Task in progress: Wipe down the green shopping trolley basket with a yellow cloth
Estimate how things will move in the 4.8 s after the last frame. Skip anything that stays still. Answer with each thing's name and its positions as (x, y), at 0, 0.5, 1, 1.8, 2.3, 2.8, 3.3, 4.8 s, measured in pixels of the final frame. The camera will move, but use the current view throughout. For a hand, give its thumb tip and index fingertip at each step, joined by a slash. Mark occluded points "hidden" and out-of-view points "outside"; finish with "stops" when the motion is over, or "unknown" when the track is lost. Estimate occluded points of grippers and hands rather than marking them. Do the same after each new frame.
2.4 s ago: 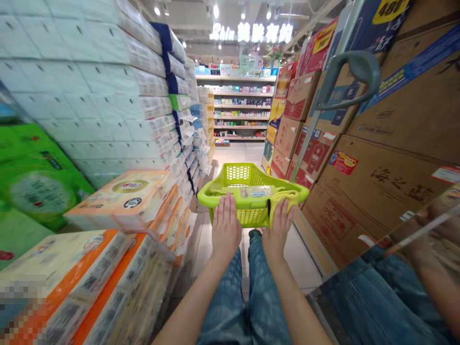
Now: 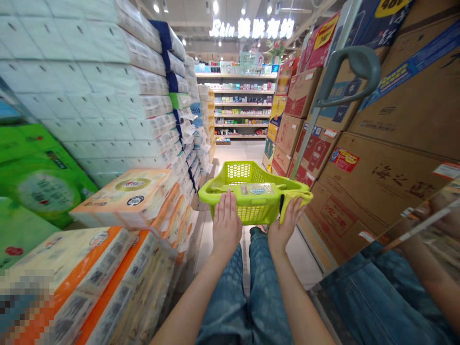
yellow cloth: (295, 200) (280, 198) (265, 200) (292, 200) (293, 198) (270, 196) (250, 194) (284, 189)
right hand: (278, 220)/(291, 200) (274, 220)/(275, 200) (266, 223)/(259, 204) (278, 222)/(289, 200) (282, 220)/(288, 198) (271, 220)/(263, 196) (248, 207)/(234, 189) (283, 209)/(273, 182)

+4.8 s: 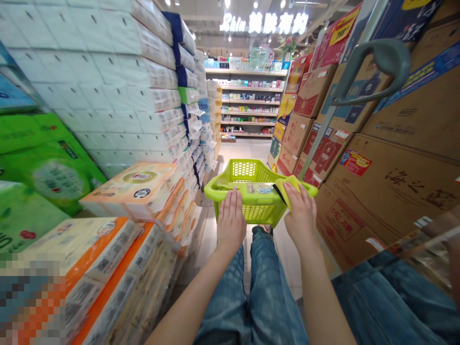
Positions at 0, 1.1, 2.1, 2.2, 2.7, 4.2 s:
yellow cloth: (292, 190) (280, 200) (263, 200) (258, 204) (280, 191) (259, 190)
right hand: (289, 210)/(281, 182) (278, 222)/(273, 203) (259, 223)/(256, 205) (257, 223)/(249, 206) (274, 208)/(262, 183) (254, 198)/(240, 183)

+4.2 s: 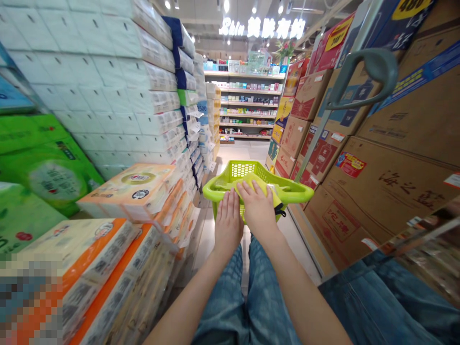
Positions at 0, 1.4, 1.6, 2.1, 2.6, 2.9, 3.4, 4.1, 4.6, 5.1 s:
yellow cloth: (257, 191) (292, 197) (263, 196) (291, 196) (284, 198) (275, 204) (301, 202) (271, 208) (305, 206) (292, 207)
green shopping trolley basket: (252, 188) (253, 193) (253, 193) (251, 195) (253, 197) stops
left hand: (237, 216)/(237, 192) (240, 223)/(238, 200) (239, 223)/(238, 200) (242, 228)/(241, 205) (241, 231)/(241, 208) (242, 232)/(241, 208) (242, 231)/(239, 207) stops
right hand: (252, 199)/(239, 184) (285, 207)/(274, 187) (256, 208)/(245, 190) (294, 213)/(278, 189) (291, 218)/(272, 194) (272, 220)/(257, 196) (290, 227)/(289, 196) (265, 233)/(262, 208) (288, 227)/(300, 204) (288, 230)/(289, 210)

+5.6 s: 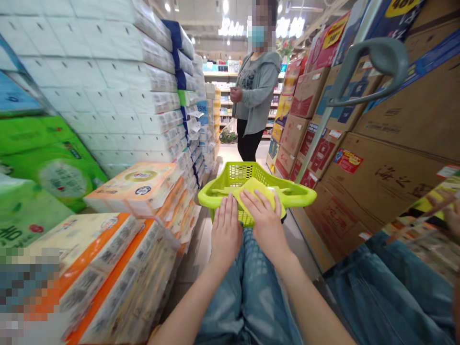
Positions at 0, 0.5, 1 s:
yellow cloth: (260, 196) (262, 194) (295, 193)
right hand: (262, 217)/(243, 194) (255, 207)/(242, 188) (286, 200)/(273, 182)

